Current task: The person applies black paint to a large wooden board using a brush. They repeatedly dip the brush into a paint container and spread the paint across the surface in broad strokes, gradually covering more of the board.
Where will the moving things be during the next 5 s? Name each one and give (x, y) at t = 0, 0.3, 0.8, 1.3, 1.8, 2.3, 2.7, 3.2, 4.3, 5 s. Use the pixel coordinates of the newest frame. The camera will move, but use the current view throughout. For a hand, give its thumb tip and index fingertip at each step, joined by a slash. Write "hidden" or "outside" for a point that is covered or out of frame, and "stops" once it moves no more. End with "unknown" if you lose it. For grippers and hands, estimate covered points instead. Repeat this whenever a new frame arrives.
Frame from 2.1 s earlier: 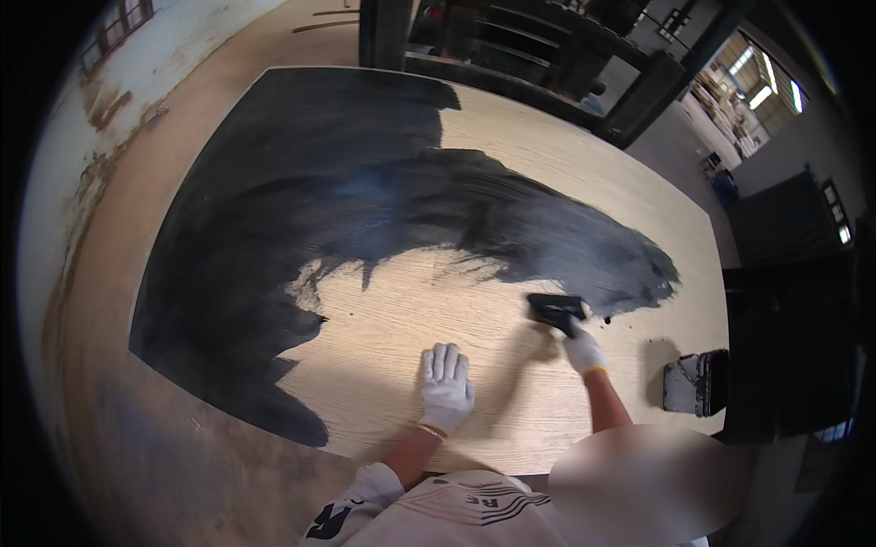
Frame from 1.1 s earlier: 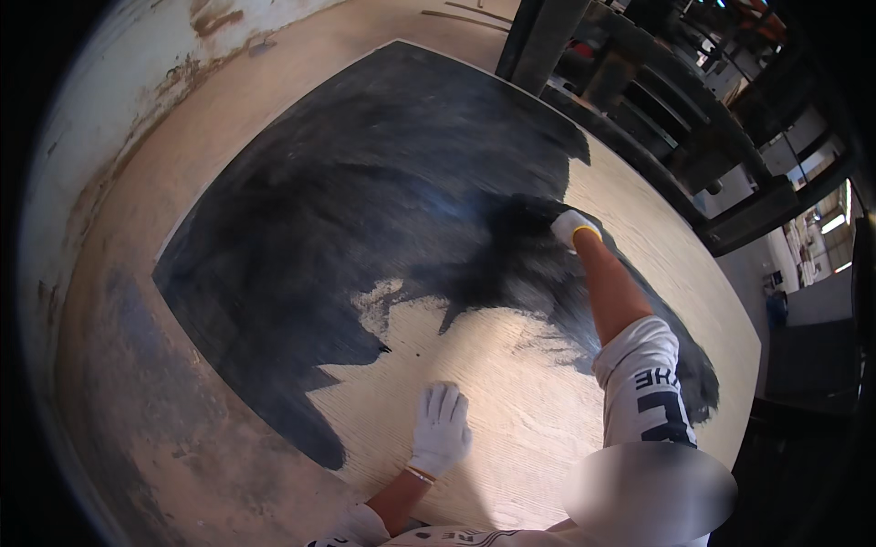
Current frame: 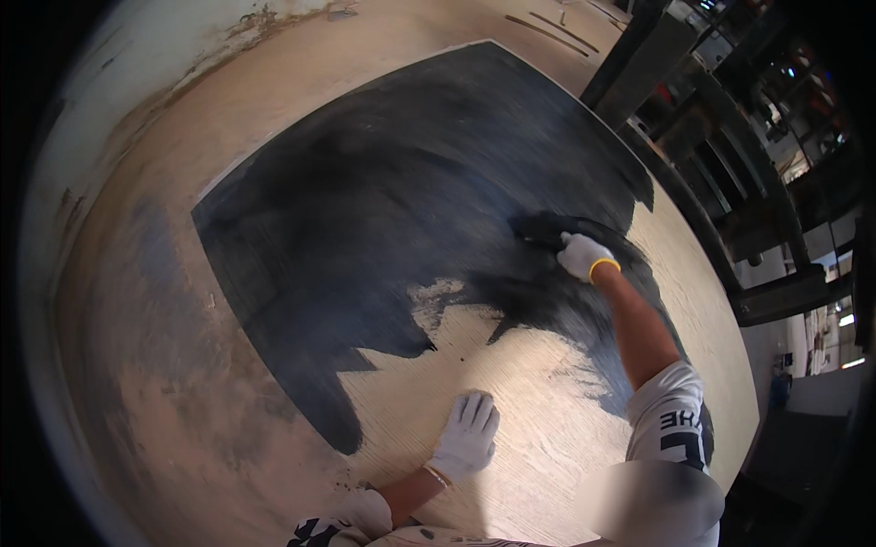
wide black paint brush: (543, 231) (567, 277) (495, 411) outside (672, 544) outside outside (639, 522) (585, 406) (618, 456)
left hand: (490, 436)/(493, 413) (500, 436)/(500, 408) (476, 467)/(482, 444) (458, 494)/(463, 478) (463, 489)/(461, 476) (465, 494)/(462, 483) (474, 493)/(468, 479) (477, 499)/(479, 486) (452, 510)/(456, 490) (436, 497)/(444, 483)
right hand: (564, 253)/(563, 240) (582, 305)/(583, 291) (512, 456)/(532, 415) outside outside outside outside (640, 542)/(648, 533) (592, 436)/(600, 425) (608, 475)/(608, 476)

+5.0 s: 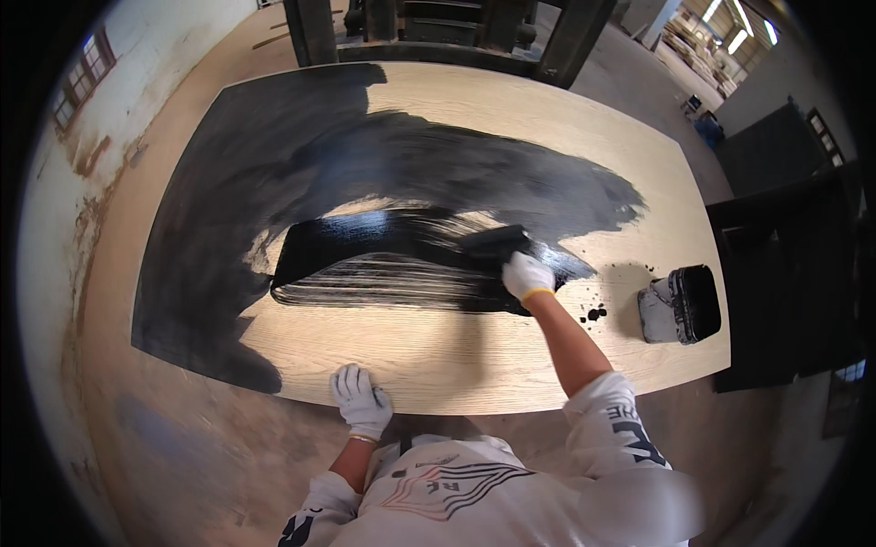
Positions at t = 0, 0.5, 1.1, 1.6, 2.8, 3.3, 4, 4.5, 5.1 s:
wide black paint brush: (500, 245) (529, 314) (588, 270) (585, 335) (542, 256) (450, 243) (498, 263) (453, 273) (378, 252)
left hand: (378, 391)/(365, 371) (373, 389)/(361, 371) (364, 395)/(352, 377) (367, 391)/(356, 373) (365, 392)/(357, 374) (370, 389)/(361, 371) (378, 388)/(369, 369) (373, 386)/(364, 368) (363, 382)/(352, 367)
right hand: (506, 265)/(516, 268) (542, 338)/(553, 333) (600, 290)/(601, 292) (595, 355)/(604, 355) (554, 275)/(565, 277) (476, 263)/(486, 261) (515, 279)/(529, 277) (473, 292)/(487, 286) (402, 267)/(413, 256)

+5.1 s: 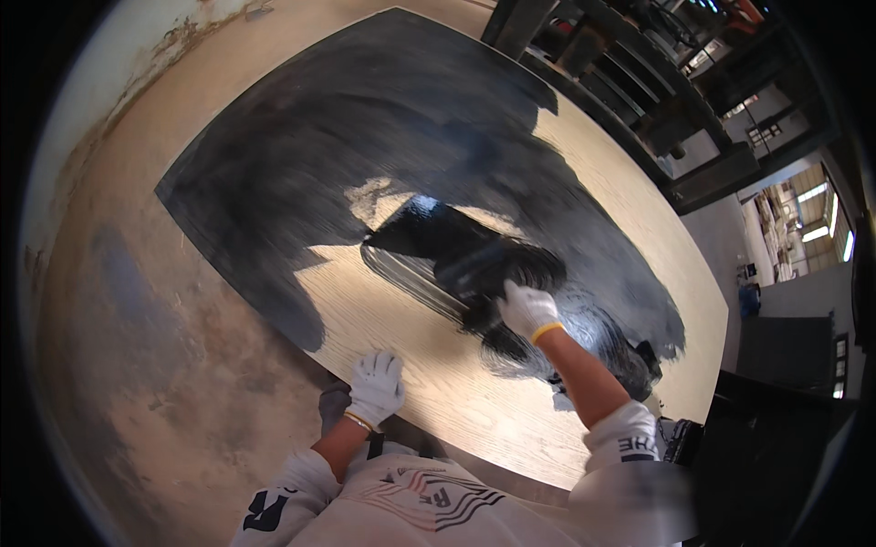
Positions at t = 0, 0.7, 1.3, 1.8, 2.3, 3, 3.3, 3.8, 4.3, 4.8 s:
wide black paint brush: (485, 272) (464, 225) (404, 256) (388, 201) (356, 247) (392, 249) (384, 249) (396, 311) (479, 297) (411, 304)
left hand: (400, 381)/(399, 362) (411, 384)/(409, 365) (412, 385)/(409, 368) (414, 383)/(409, 375) (413, 380)/(409, 369) (416, 383)/(413, 370) (417, 382)/(415, 367) (411, 379)/(408, 363) (406, 387)/(408, 376) (398, 350)/(397, 323)
right hand: (500, 300)/(512, 295) (492, 248)/(501, 236) (439, 266)/(446, 250) (411, 214)/(419, 200) (389, 246)/(399, 233) (409, 269)/(418, 258) (404, 263)/(416, 255) (426, 330)/(433, 315) (486, 326)/(503, 324) (410, 340)/(396, 337)

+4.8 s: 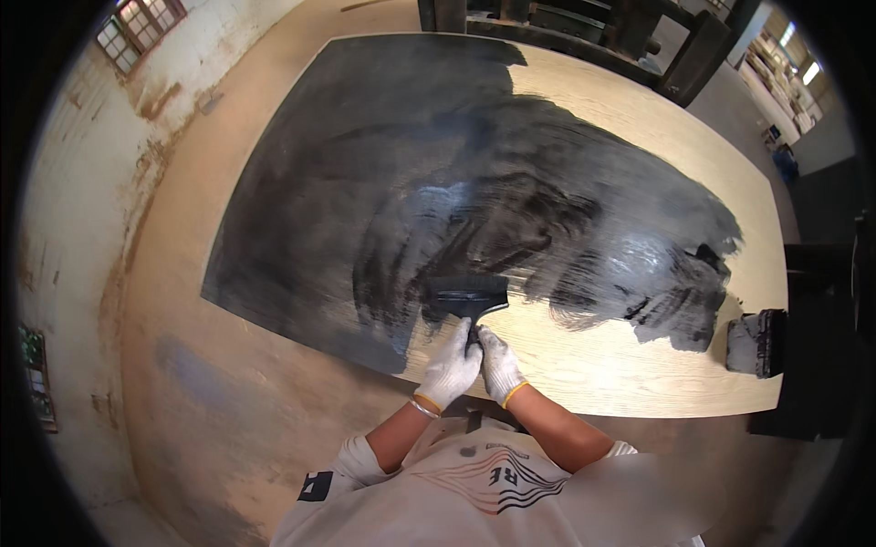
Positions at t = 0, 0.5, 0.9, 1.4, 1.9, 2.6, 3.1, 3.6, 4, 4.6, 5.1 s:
wide black paint brush: (469, 297) (446, 244) (552, 277) (480, 269) (529, 286) (579, 325) (657, 297) (701, 256) (714, 252) (718, 255) (724, 247)
left hand: (473, 343)/(464, 319) (415, 265)/(420, 254) (521, 294)/(529, 281) (469, 285)/(458, 280) (525, 306)/(509, 304) (569, 355)/(562, 332) (647, 316)/(641, 299) (692, 255)/(688, 250) (707, 248)/(707, 243) (713, 241)/(712, 247) (717, 231)/(719, 237)
right hand: (482, 329)/(469, 332) (567, 382)/(546, 374) (607, 393)/(592, 382) (620, 410)/(606, 399) (629, 462)/(621, 453) (677, 445)/(669, 441) (675, 434)/(666, 432) (677, 446)/(669, 444) (673, 456)/(666, 453) (671, 466)/(664, 463) (678, 462)/(672, 460)

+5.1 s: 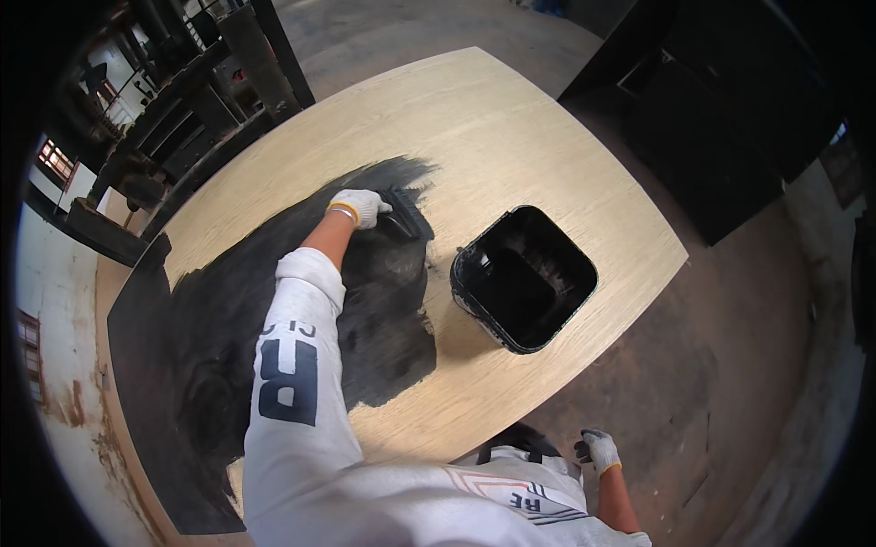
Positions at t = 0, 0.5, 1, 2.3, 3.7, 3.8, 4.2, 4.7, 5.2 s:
wide black paint brush: (402, 213) (434, 274) (407, 251) (394, 333) (406, 436) (427, 397) (533, 274) (506, 278) (520, 273)
left hand: (367, 217)/(392, 209) (391, 279)/(418, 275) (370, 259)/(393, 246) (367, 340)/(378, 321) (461, 464)/(408, 475) (489, 445)/(424, 459) (553, 419)/(511, 404) (475, 465)/(453, 456) (466, 511)/(462, 508)
right hand: (586, 433)/(580, 432) (591, 431)/(586, 426) (590, 422)/(584, 417) (554, 396)/(547, 391) (470, 460)/(448, 429) (480, 439)/(454, 410) (582, 299)/(568, 276) (529, 275)/(526, 262) (556, 259)/(529, 244)

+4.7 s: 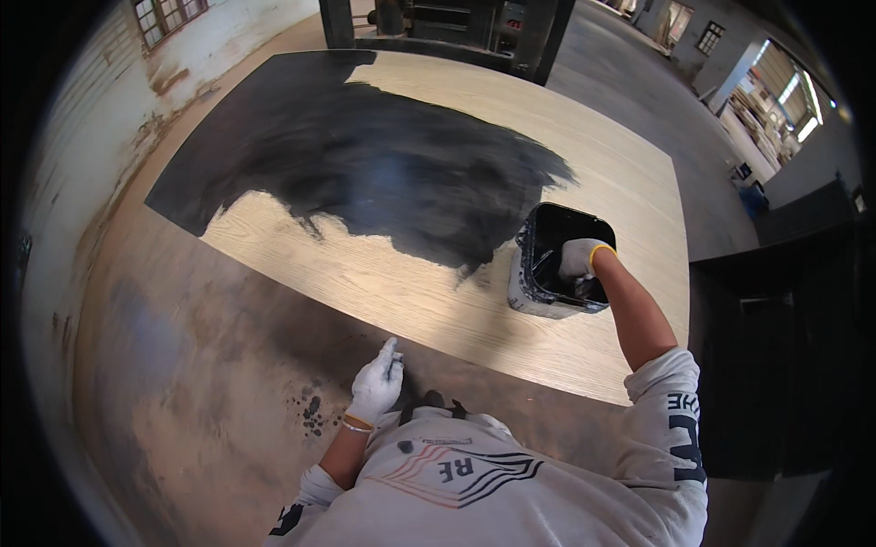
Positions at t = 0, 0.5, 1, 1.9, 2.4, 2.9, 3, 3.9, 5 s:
wide black paint brush: (552, 267) (566, 261) (602, 252) (260, 244) (329, 244) (326, 288) (315, 284) (350, 315) (253, 238)
left hand: (396, 363)/(392, 338) (332, 416)/(332, 414) (307, 408)/(312, 409) (229, 439)/(233, 435) (233, 419)/(237, 416) (234, 383)/(237, 378) (234, 383)/(238, 378) (228, 365)/(233, 362) (200, 362)/(206, 360)
right hand: (567, 277)/(572, 273) (596, 268)/(587, 253) (641, 319)/(637, 272) (250, 270)/(265, 253) (317, 262)/(334, 262) (317, 325)/(333, 306) (307, 326)/(323, 302) (335, 354)/(356, 333) (251, 259)/(267, 244)

